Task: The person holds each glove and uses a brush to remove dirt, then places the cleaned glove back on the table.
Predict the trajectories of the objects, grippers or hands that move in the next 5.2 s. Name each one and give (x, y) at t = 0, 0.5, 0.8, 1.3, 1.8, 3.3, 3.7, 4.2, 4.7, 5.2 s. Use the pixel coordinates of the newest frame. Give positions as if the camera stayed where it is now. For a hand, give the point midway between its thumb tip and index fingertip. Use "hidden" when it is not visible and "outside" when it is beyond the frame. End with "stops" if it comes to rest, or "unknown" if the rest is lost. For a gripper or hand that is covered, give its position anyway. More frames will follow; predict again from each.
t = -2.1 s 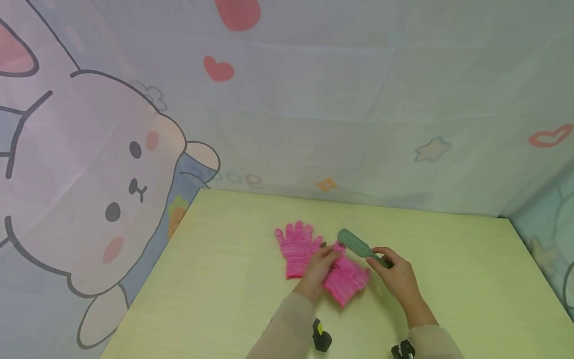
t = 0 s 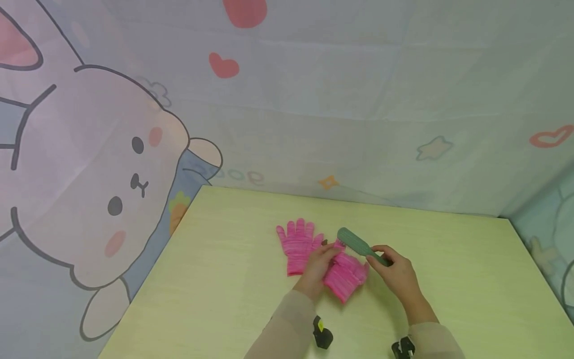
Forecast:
pink knit glove: (344, 275) (342, 276) (343, 277) (343, 280) (341, 272) (355, 262) (350, 256) (343, 250) (334, 240) (324, 233)
green brush with white bristles: (364, 248) (365, 249) (363, 250) (366, 253) (374, 246) (366, 234) (375, 233) (381, 236) (377, 244) (365, 250)
left hand: (336, 242) (332, 243) (331, 248) (328, 255) (326, 243) (348, 240) (342, 241) (329, 234) (335, 237) (330, 233)

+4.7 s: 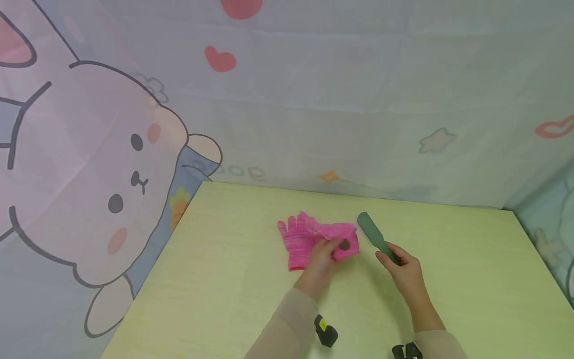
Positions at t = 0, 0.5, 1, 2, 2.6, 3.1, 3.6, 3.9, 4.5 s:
pink knit glove: (335, 235) (325, 229) stops
green brush with white bristles: (378, 239) (366, 245) (360, 248) stops
left hand: (336, 232) (331, 229) (328, 227) (324, 228) (328, 229) (321, 230) (328, 228) (320, 231) (319, 230)
right hand: (372, 242) (364, 245) (360, 247) stops

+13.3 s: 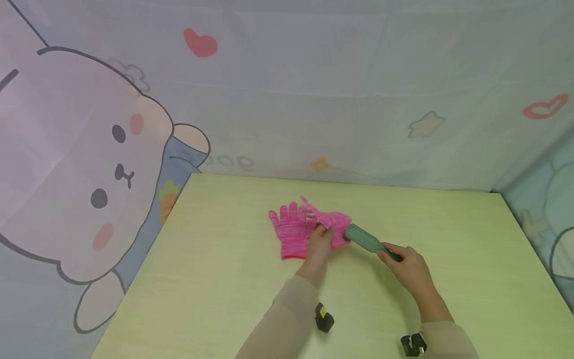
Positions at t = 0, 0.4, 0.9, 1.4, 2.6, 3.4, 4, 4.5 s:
pink knit glove: (331, 222) (333, 223) (326, 222) (322, 223) (321, 219) (363, 234) (378, 227) (377, 236)
green brush with white bristles: (373, 243) (372, 245) (367, 246) (367, 247) (367, 249) (396, 217) (408, 206) (400, 217)
left hand: (328, 222) (330, 224) (323, 223) (320, 223) (318, 219) (353, 225) (360, 221) (361, 239)
right hand: (372, 243) (370, 243) (366, 245) (366, 246) (367, 249) (370, 225) (382, 211) (384, 226)

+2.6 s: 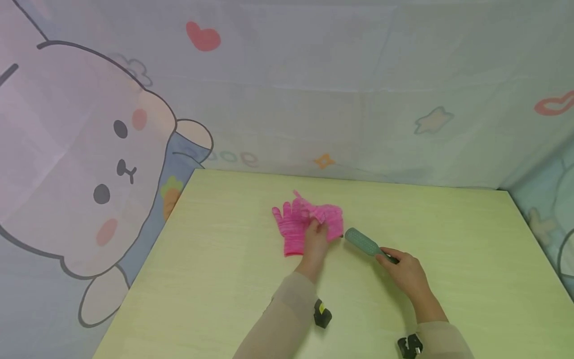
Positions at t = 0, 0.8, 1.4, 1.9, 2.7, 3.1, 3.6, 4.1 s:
pink knit glove: (325, 216) (367, 232) (383, 225) (381, 234) (375, 235) (374, 233) stops
green brush with white bristles: (371, 247) (401, 215) (413, 204) (405, 215) (394, 214) (399, 217) (413, 220) (413, 229)
left hand: (321, 216) (357, 222) (364, 219) (365, 237) (361, 247) (375, 264) (375, 260) (355, 249)
right hand: (371, 247) (374, 223) (387, 209) (388, 224) (382, 225) (385, 226) (408, 230) (406, 233)

